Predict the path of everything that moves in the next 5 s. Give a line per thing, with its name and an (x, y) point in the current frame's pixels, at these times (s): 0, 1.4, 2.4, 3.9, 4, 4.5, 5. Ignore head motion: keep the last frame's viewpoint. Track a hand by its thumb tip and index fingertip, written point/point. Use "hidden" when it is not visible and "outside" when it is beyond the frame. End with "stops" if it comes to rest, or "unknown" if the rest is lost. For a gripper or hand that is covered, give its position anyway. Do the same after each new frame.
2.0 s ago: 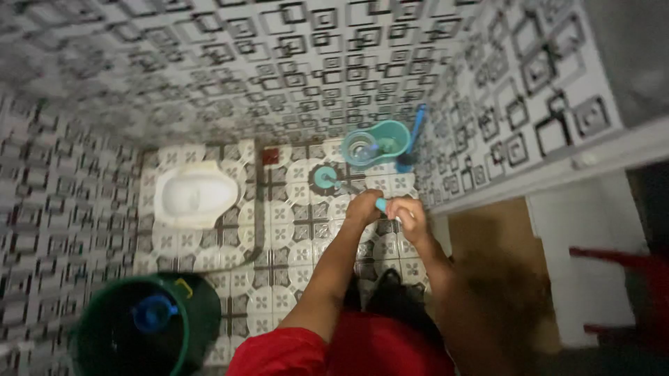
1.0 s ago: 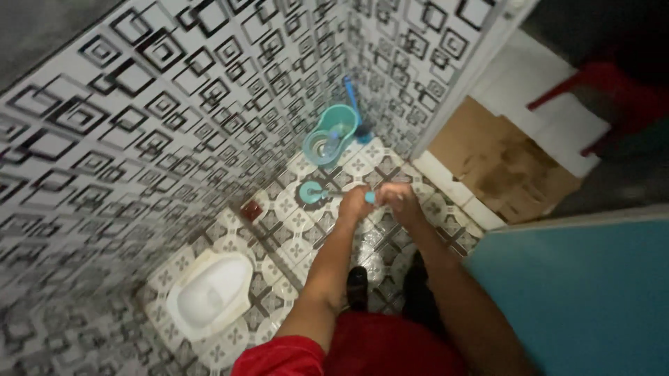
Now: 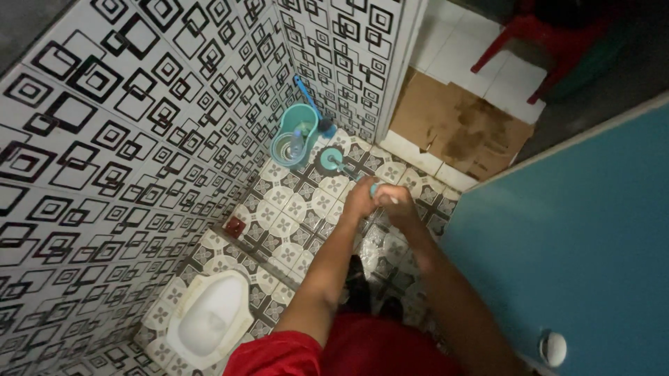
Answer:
teal spin mop: (350, 174) (330, 239) (374, 233) (273, 191) (265, 183) (259, 151) (265, 152)
left hand: (381, 198)/(376, 179) (365, 257)/(360, 242) (417, 267)/(424, 247) (316, 177)/(312, 166) (305, 168)/(303, 160) (280, 148)/(277, 144) (294, 130)/(290, 123)
right hand: (380, 194)/(379, 204) (369, 274)/(365, 279) (430, 278)/(425, 280) (286, 173)/(288, 177) (270, 160)/(276, 166) (234, 139)/(243, 144) (259, 116)/(267, 119)

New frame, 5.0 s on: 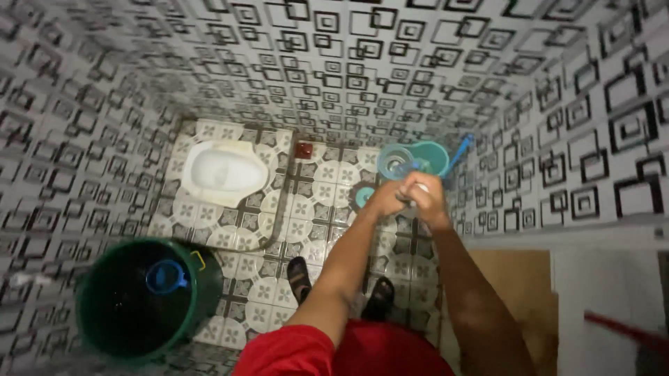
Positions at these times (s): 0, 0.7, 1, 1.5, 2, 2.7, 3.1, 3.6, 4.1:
teal spin mop: (372, 196) (341, 187) (330, 167) (349, 148) (363, 155) (438, 176) (393, 198) (391, 205) (406, 196)
left hand: (409, 204)/(413, 194) (373, 210)/(368, 199) (374, 176)/(371, 171) (380, 180)/(383, 159) (397, 176)/(388, 156) (479, 206)/(475, 191) (433, 209)/(423, 205) (426, 216)/(419, 207) (439, 215)/(428, 203)
right hand: (406, 187)/(408, 194) (378, 210)/(376, 214) (377, 172)/(374, 179) (381, 162)/(382, 170) (397, 174)/(398, 180) (511, 198)/(508, 206) (445, 222)/(443, 225) (445, 236)/(449, 236) (459, 231)/(458, 231)

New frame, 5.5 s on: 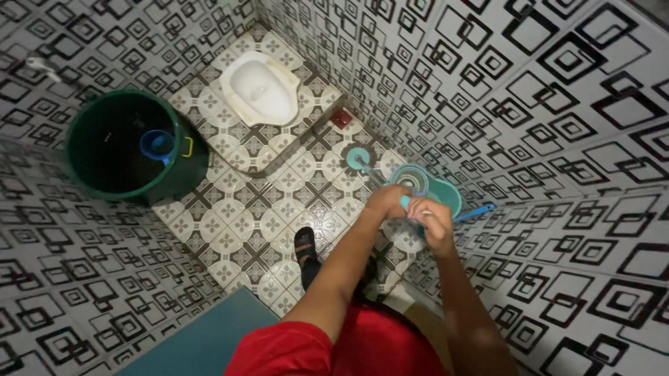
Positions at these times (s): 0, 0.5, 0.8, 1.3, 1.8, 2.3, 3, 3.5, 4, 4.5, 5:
teal spin mop: (378, 179) (327, 183) (352, 183) (352, 191) (285, 207) (356, 219) (317, 219) (294, 221) (356, 235) (363, 235) (293, 224)
left hand: (412, 215)/(409, 203) (364, 216)/(364, 200) (393, 211)/(393, 201) (386, 227)/(387, 215) (328, 238)/(326, 221) (384, 262)/(386, 246) (350, 251)/(351, 238) (327, 251)/(327, 241) (384, 268)/(387, 262) (385, 270)/(386, 261) (332, 250)/(334, 237)
right hand: (421, 216)/(416, 219) (371, 223)/(370, 227) (406, 216)/(402, 221) (393, 234)/(388, 237) (318, 250)/(317, 254) (377, 272)/(375, 275) (351, 268)/(346, 269) (323, 272)/(322, 276) (390, 290)/(388, 294) (388, 289)/(383, 287) (325, 271)/(322, 272)

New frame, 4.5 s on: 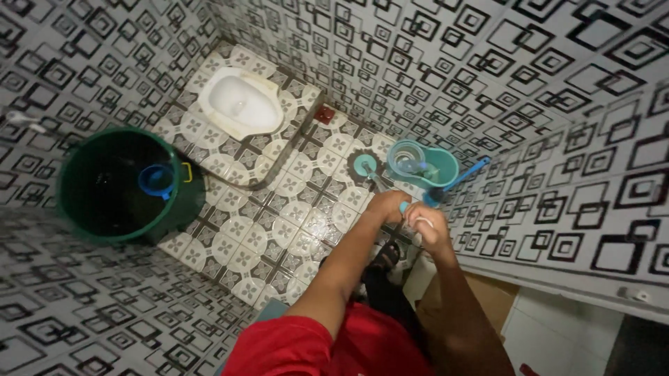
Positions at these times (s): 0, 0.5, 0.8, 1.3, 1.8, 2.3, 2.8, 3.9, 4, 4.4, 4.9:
teal spin mop: (380, 185) (312, 190) (286, 201) (315, 199) (376, 186) (330, 187) (274, 211) (249, 175) (239, 169) (188, 155) (224, 119)
left hand: (408, 217)/(406, 209) (354, 209)/(352, 198) (334, 211)/(330, 202) (362, 219)/(361, 205) (404, 223)/(404, 211) (370, 210)/(370, 198) (322, 214)/(317, 203) (270, 173)/(265, 162) (259, 168)/(251, 152) (229, 134)/(223, 121) (275, 115)/(269, 110)
right hand: (417, 223)/(412, 223) (355, 218)/(352, 221) (328, 218)/(330, 223) (364, 227)/(363, 234) (404, 225)/(403, 230) (376, 214)/(373, 217) (318, 213)/(319, 217) (225, 171)/(236, 175) (207, 166)/(221, 166) (184, 148)/(202, 148) (266, 100)/(270, 104)

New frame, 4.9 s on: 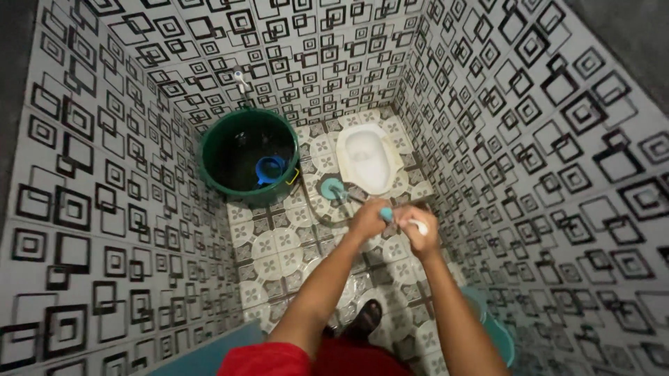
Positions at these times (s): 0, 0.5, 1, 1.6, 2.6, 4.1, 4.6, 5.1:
teal spin mop: (358, 200) (364, 181) (326, 141) (304, 104) (346, 146) (288, 130) (308, 136) (282, 114)
left hand: (391, 220)/(390, 213) (397, 202)/(390, 196) (346, 172)/(344, 158) (323, 132)/(322, 125) (389, 170)/(385, 160) (318, 168)/(320, 155) (344, 172)/(355, 155) (305, 157)/(319, 150)
right hand: (404, 222)/(403, 225) (406, 209)/(403, 213) (340, 175)/(339, 177) (316, 132)/(310, 133) (387, 165)/(387, 168) (305, 163)/(305, 163) (336, 167)/(332, 170) (301, 150)/(298, 150)

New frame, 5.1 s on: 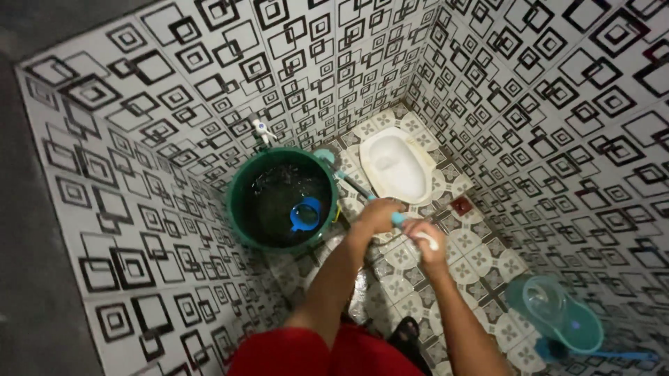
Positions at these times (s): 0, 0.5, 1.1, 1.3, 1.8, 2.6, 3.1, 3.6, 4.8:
teal spin mop: (362, 190) (369, 191) (380, 199) (401, 217) (403, 221) (387, 216) (452, 259) (435, 266) (470, 273)
left hand: (392, 225)/(404, 212) (394, 220)/(411, 204) (408, 229)/(418, 224) (441, 250)/(455, 240) (443, 253)/(449, 248) (410, 234)/(414, 222) (487, 274)/(494, 261) (466, 281)/(469, 268) (502, 285)/(511, 270)
right hand: (417, 238)/(411, 237) (419, 240)/(414, 240) (446, 247)/(440, 249) (492, 265)/(481, 268) (508, 267)/(500, 269) (446, 248)/(446, 251) (560, 302)/(557, 305) (542, 309)/(534, 308) (591, 311)/(582, 309)

